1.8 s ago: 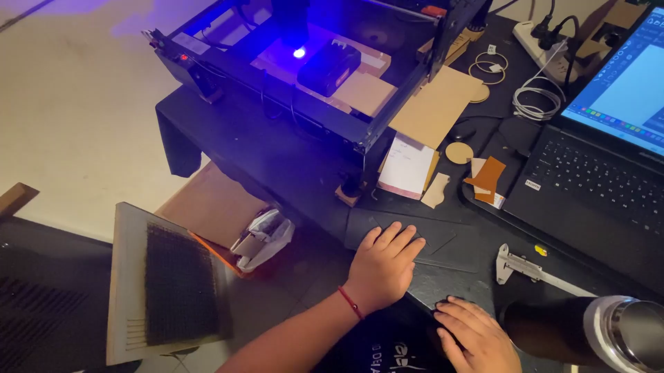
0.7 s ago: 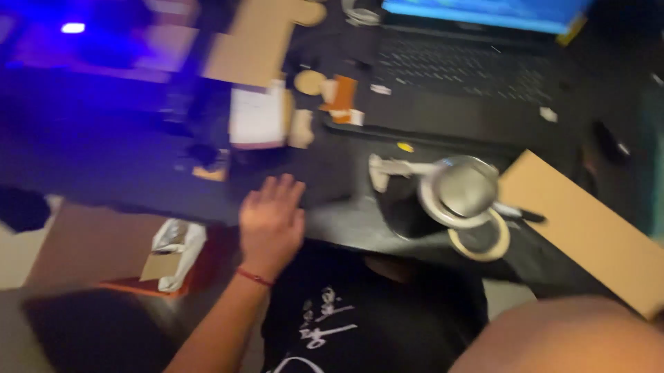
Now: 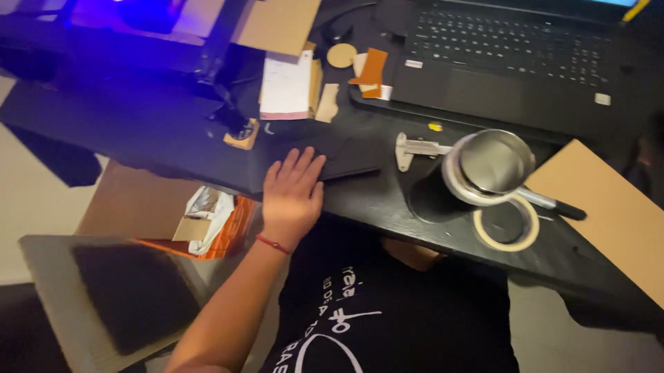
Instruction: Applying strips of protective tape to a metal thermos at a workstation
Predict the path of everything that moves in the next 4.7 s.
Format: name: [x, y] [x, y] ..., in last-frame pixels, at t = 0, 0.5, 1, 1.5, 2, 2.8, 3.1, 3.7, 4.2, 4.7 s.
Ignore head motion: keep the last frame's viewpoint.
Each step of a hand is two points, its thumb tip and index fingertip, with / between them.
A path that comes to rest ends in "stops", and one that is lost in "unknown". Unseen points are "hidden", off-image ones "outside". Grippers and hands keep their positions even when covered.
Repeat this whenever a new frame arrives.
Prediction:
black steel thermos: [469, 176] [469, 176] [469, 176] [469, 176] [469, 176] [469, 176] [469, 176] [476, 190] [456, 267] [458, 207]
orange strip: [371, 69] [371, 69] [385, 67] [436, 278] [464, 237] [463, 216] [456, 217] [457, 212] [447, 283] [446, 234]
left hand: [321, 181]/[324, 155] [369, 106]/[374, 92] [359, 68]/[386, 60] [391, 284]/[412, 281] [445, 243]/[439, 225] [445, 214]/[437, 198] [439, 210]/[433, 203] [463, 217]/[453, 168] [460, 283]/[446, 228] [456, 246]/[430, 175]

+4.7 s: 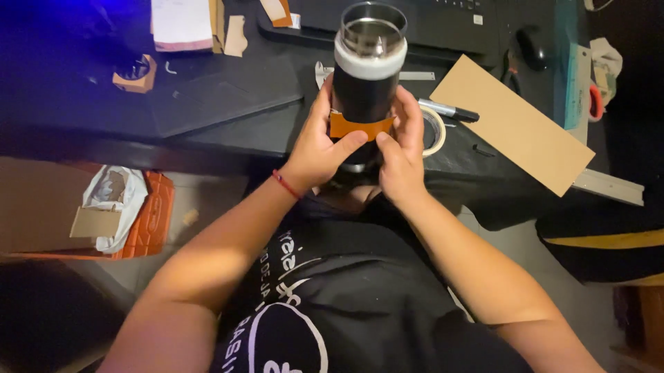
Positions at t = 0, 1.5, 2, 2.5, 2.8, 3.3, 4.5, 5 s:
orange strip: [361, 127] [370, 170] [367, 130] [363, 129] [360, 129] [360, 122] [364, 126] [362, 115]
left hand: [370, 131]/[337, 71] [357, 170]/[364, 165] [354, 131]/[343, 117] [341, 121]/[338, 115] [337, 121]/[333, 118] [338, 120]/[327, 71] [340, 124]/[334, 84] [333, 113]/[338, 92]
right hand: [380, 135]/[400, 89] [373, 166]/[375, 160] [385, 130]/[385, 131] [381, 126]/[385, 123] [381, 124]/[392, 118] [380, 125]/[387, 113] [369, 134]/[392, 112] [373, 134]/[391, 115]

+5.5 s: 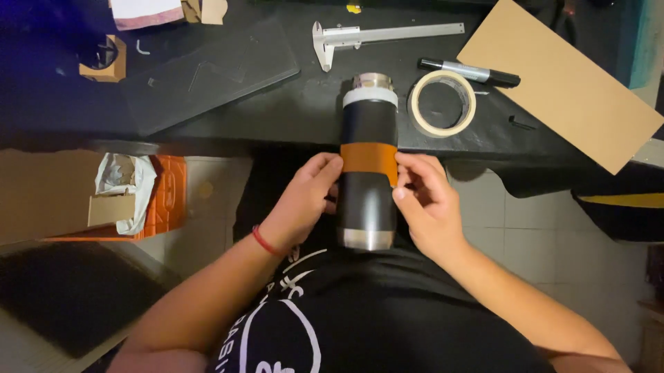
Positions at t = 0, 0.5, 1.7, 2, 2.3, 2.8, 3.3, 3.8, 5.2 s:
black steel thermos: [369, 163] [372, 125] [382, 28] stops
orange strip: [369, 159] [374, 114] [376, 91] [376, 85] stops
masking tape roll: [442, 103] [442, 103] [476, 135] [457, 157] [456, 162] [422, 196] [417, 193] [434, 177] [468, 99]
left hand: [338, 159]/[350, 161] [330, 158]/[340, 162] [396, 73]/[449, 44] [427, 109]/[435, 118] [420, 125]/[420, 126] [413, 151]/[407, 163] [411, 159]/[401, 162] [415, 121]/[404, 144] [407, 49]/outside
right hand: [397, 184]/[400, 153] [405, 165]/[410, 129] [520, 156]/[487, 159] [508, 160]/[488, 170] [509, 158]/[485, 166] [448, 173]/[419, 157] [422, 195]/[434, 142] [442, 198]/[435, 181] [435, 116]/[437, 100]

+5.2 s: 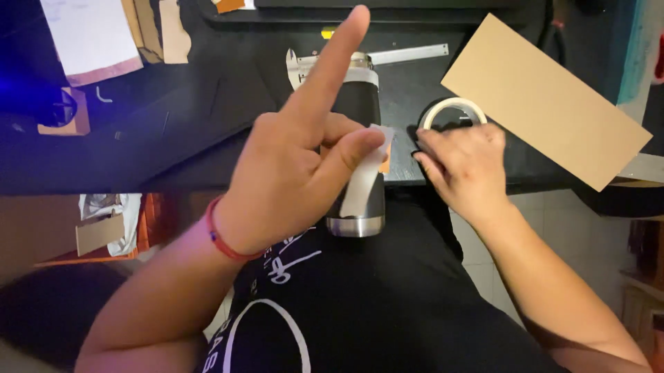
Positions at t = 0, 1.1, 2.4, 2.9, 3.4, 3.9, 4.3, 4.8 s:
black steel thermos: [358, 145] [358, 126] [345, 169] [345, 181] [348, 191] [345, 196] [334, 190] [330, 195]
orange strip: [382, 157] [359, 142] [366, 193] [366, 198] [367, 207] [361, 210] [352, 210] [345, 214]
piece of white masking tape: [365, 172] [406, 136] [405, 169] [410, 176] [410, 186] [403, 193] [435, 238] [381, 220]
left hand: [382, 131]/[351, 19] [399, 231]/[389, 161] [337, 202]/[336, 125] [338, 212]/[339, 133] [338, 226]/[343, 143] [354, 230]/[346, 149] [341, 224]/[328, 147] [341, 231]/[324, 152]
right hand: [419, 150]/[421, 133] [406, 137]/[406, 151] [387, 200]/[403, 182] [389, 206]/[407, 190] [389, 215]/[412, 202] [384, 222]/[405, 210] [434, 246]/[430, 243] [380, 223]/[385, 228]

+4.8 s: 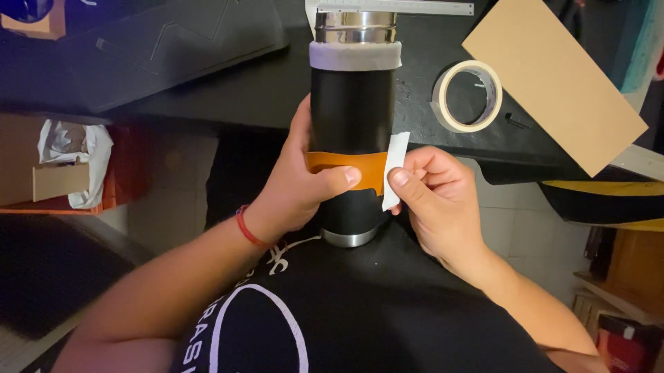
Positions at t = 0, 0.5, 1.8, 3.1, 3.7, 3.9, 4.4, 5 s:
black steel thermos: [352, 128] [348, 128] [351, 131] [329, 120] [319, 119] [328, 130] [333, 136] [327, 134]
orange strip: [350, 171] [344, 170] [348, 175] [333, 162] [335, 181] [349, 196] stops
piece of white masking tape: [394, 171] [387, 166] [390, 174] [369, 144] [371, 159] [383, 163] [384, 168] [379, 173]
left hand: [356, 172]/[341, 93] [352, 171]/[335, 95] [356, 184]/[345, 99] [341, 164]/[325, 106] [346, 189]/[294, 108] [362, 204]/[295, 115] [365, 206]/[300, 116] [361, 201]/[296, 116]
right hand: [394, 173]/[396, 181] [386, 166]/[392, 179] [387, 171]/[396, 181] [350, 241]/[380, 139] [393, 203]/[383, 189] [388, 188]/[389, 184] [384, 172]/[388, 174] [381, 184]/[381, 185]

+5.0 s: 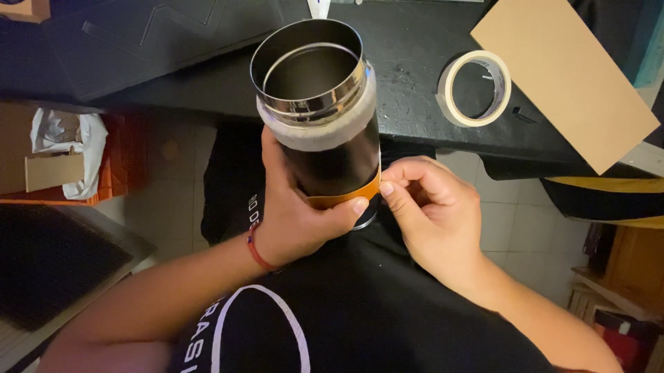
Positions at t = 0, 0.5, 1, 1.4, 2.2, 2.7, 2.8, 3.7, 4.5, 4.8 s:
black steel thermos: [327, 130] [312, 124] [315, 131] [324, 135] [346, 141] [349, 142] [347, 144] [387, 152] [397, 131] [360, 80]
orange strip: [347, 196] [331, 181] [328, 177] [334, 184] [351, 202] [351, 201] [348, 196] [385, 199] [400, 180] [373, 142]
piece of white masking tape: [381, 171] [369, 162] [363, 162] [370, 169] [392, 175] [392, 186] [388, 187] [424, 186] hidden hidden
left hand: [362, 200]/[294, 109] [343, 186]/[297, 109] [338, 187]/[302, 114] [343, 194]/[312, 120] [368, 212]/[323, 103] [363, 210]/[332, 109] [362, 208]/[336, 110] [357, 180]/[354, 93] [377, 166]/[356, 85] [355, 137]/[314, 53]
right hand: [383, 182]/[383, 183] [392, 193]/[387, 184] [383, 215]/[379, 182] [391, 223]/[378, 209] [398, 182]/[393, 181] [399, 188]/[391, 178] [396, 201]/[388, 170] [438, 198]/[427, 102] [421, 195]/[450, 119] [372, 194]/[407, 117]

